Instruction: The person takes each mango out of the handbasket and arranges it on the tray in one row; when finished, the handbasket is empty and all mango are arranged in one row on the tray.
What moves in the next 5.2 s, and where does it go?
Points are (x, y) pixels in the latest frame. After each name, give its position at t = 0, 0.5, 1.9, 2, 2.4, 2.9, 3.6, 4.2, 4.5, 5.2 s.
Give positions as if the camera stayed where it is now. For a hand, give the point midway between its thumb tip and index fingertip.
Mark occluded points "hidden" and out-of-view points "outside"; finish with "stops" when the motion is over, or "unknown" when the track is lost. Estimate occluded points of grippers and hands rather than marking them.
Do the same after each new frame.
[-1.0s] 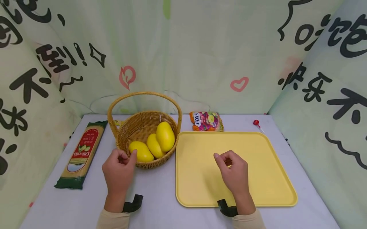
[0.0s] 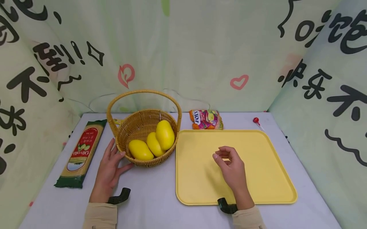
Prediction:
yellow mango: (165, 135) (165, 135) (165, 135) (165, 134) (163, 135) (162, 132) (160, 129) (161, 129) (163, 131) (173, 136)
right hand: (220, 151) (218, 150) (168, 131) (167, 131) (163, 131) (163, 133) (162, 130) (163, 131) (166, 132) (175, 137)

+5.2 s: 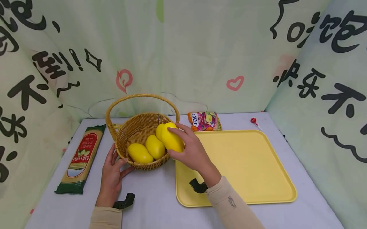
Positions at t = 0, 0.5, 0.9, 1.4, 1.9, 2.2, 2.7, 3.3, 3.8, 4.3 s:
yellow mango: (172, 138) (182, 140) (188, 140) (199, 136) (201, 137) (201, 138) (194, 142) (191, 148) stops
right hand: (174, 139) (184, 140) (190, 139) (201, 134) (203, 134) (203, 135) (196, 139) (193, 144) stops

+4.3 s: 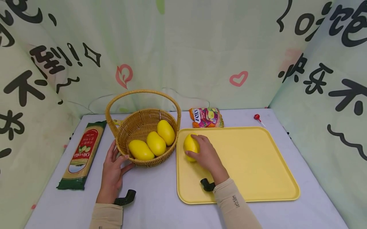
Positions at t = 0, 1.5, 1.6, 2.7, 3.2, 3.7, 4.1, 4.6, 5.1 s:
right hand: (194, 143) (204, 137) (205, 137) (183, 136) (163, 134) (147, 136) (140, 142) (139, 148) (139, 150)

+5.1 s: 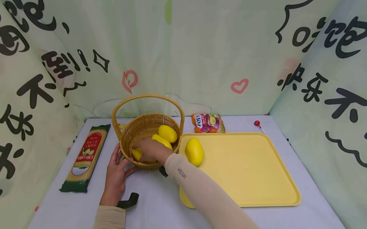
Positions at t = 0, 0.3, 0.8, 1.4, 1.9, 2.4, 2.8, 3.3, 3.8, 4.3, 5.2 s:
yellow mango: (142, 154) (142, 153) (141, 151) (147, 147) (152, 147) (157, 146) (164, 149) (176, 149) (190, 148) (202, 143) (220, 141)
right hand: (142, 153) (142, 152) (142, 149) (148, 144) (153, 144) (159, 143) (166, 146) (179, 145) (193, 143) (206, 139) (223, 137)

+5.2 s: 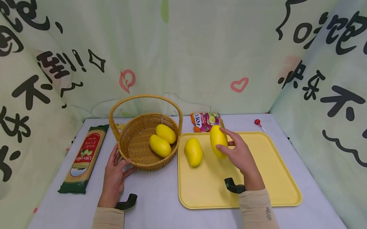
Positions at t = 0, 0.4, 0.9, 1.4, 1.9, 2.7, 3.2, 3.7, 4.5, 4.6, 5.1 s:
yellow mango: (219, 141) (216, 143) (215, 147) (212, 150) stops
right hand: (222, 136) (219, 137) (216, 142) (214, 144) (213, 145) (215, 145) (220, 147) (193, 144) (160, 143) (159, 144) (157, 148)

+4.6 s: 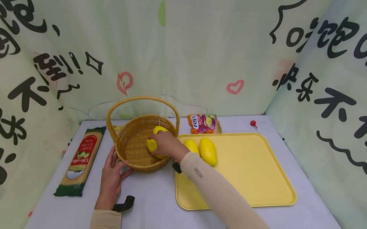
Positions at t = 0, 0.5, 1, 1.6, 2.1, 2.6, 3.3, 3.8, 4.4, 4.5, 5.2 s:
yellow mango: (157, 147) (155, 147) (153, 147) (156, 143) (164, 144) (177, 145) (200, 149) (210, 148) (219, 149) (220, 148) (226, 148)
right hand: (157, 145) (154, 149) (153, 149) (157, 144) (168, 143) (179, 145) (203, 147) (213, 145) (222, 146) (223, 146) (228, 145)

